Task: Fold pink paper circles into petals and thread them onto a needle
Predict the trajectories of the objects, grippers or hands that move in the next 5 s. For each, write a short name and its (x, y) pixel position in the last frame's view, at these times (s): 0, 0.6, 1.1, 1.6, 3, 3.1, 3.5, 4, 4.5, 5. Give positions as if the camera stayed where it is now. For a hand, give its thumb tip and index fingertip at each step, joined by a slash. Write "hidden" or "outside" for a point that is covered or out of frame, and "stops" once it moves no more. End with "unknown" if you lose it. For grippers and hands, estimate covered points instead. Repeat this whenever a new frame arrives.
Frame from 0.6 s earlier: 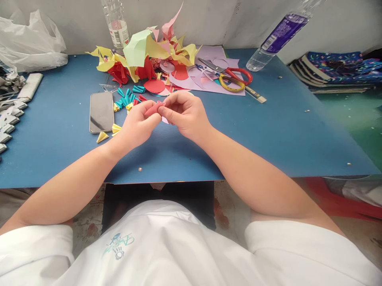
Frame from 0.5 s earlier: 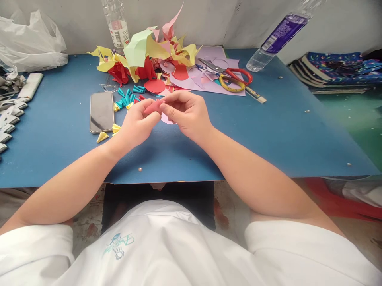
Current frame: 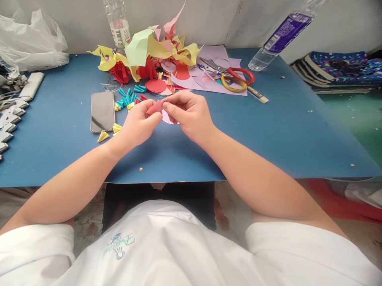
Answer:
left hand: (163, 119)/(153, 121) (166, 113)/(155, 113) (174, 116)/(156, 115) (177, 114)/(158, 116) (163, 116)/(157, 118) (161, 117)/(156, 119) (157, 120)/(151, 121) (156, 119)/(152, 118) stops
right hand: (156, 104)/(159, 109) (158, 99)/(166, 107) (153, 104)/(167, 108) (153, 104)/(168, 109) (151, 112)/(163, 112) (150, 113)/(163, 114) (154, 112)/(152, 109) (153, 111)/(152, 109) (174, 79)/(170, 93) (152, 108)/(158, 114)

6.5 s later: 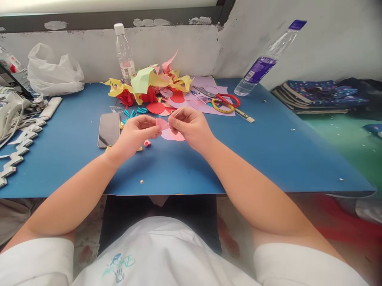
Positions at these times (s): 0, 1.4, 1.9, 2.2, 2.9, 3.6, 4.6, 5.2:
right hand: (163, 119)/(171, 122) (159, 135)/(165, 124) (158, 133)/(163, 122) (157, 132)/(164, 123) (156, 129)/(165, 120) (156, 130)/(164, 117) (158, 123)/(167, 120) (157, 128)/(166, 119)

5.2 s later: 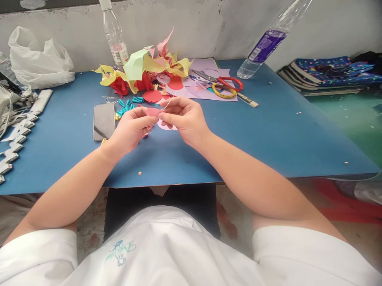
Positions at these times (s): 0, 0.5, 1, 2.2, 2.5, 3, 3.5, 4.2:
thin metal needle: (167, 106) (167, 106) (169, 105) (164, 108) (154, 124) (163, 109) stops
right hand: (151, 117)/(161, 107) (153, 118)/(163, 111) (152, 118)/(165, 114) (149, 120)/(164, 107) (147, 123)/(165, 109) (149, 122)/(165, 108) (149, 122)/(166, 108) (149, 117)/(153, 119)

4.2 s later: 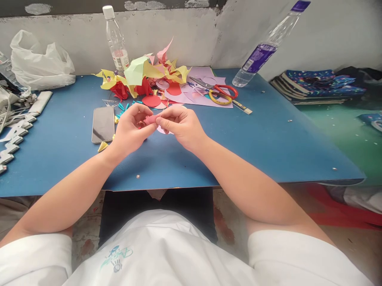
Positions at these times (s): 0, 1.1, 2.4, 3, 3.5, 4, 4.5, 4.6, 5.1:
thin metal needle: (161, 113) (160, 123) (161, 113) (161, 113) (161, 114) (162, 113) hidden hidden hidden
right hand: (149, 122)/(152, 123) (147, 122)/(157, 124) (146, 124)/(157, 124) (151, 123)/(153, 123) (147, 125)/(156, 124) (151, 126)/(156, 125) (151, 124)/(155, 125) (151, 124)/(156, 125) (149, 125)/(162, 125)

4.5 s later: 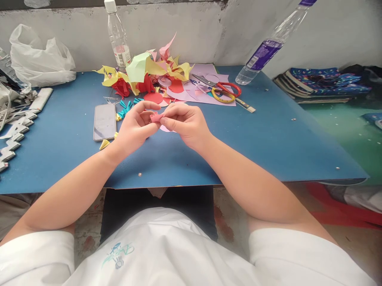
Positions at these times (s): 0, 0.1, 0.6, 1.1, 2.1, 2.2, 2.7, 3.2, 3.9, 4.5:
pink paper circle petal: (156, 118) (157, 117) (161, 115) (162, 114) (161, 112) (161, 113) (164, 111) (164, 111) (166, 114) (165, 117)
thin metal needle: hidden hidden hidden hidden hidden hidden (171, 105) (173, 107) (177, 113) (175, 119)
left hand: (169, 128)/(157, 114) (169, 128)/(158, 113) (176, 128)/(155, 122) (176, 128)/(157, 122) (172, 121)/(157, 120) (173, 121)/(157, 121) (172, 119)/(159, 120) (167, 120)/(160, 121) (169, 129)/(161, 123) (171, 127)/(162, 127)
right hand: (154, 121)/(158, 123) (155, 121)/(158, 123) (152, 122)/(165, 122) (153, 120)/(166, 120) (153, 118)/(165, 116) (153, 117)/(165, 113) (154, 115)/(164, 113) (154, 121)/(166, 115) (154, 124)/(167, 121) (152, 124)/(167, 122)

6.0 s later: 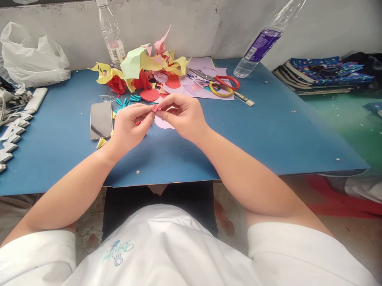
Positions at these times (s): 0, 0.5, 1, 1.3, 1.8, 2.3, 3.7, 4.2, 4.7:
thin metal needle: hidden (159, 120) (157, 123) (156, 124) (155, 127) (153, 134) hidden hidden hidden
left hand: (161, 114)/(159, 116) (161, 112)/(161, 116) (162, 115)/(162, 118) (160, 116)/(162, 120) (159, 116)/(158, 121) (166, 125)/(157, 120) (109, 119)/(103, 105) (102, 128)/(90, 115) (104, 128)/(92, 123)
right hand: (147, 117)/(155, 111) (147, 117)/(155, 112) (149, 121)/(159, 116) (149, 118)/(160, 118) (148, 121)/(157, 113) (148, 116)/(156, 112) (158, 131)/(157, 128) (159, 132)/(157, 129) (160, 133)/(157, 132)

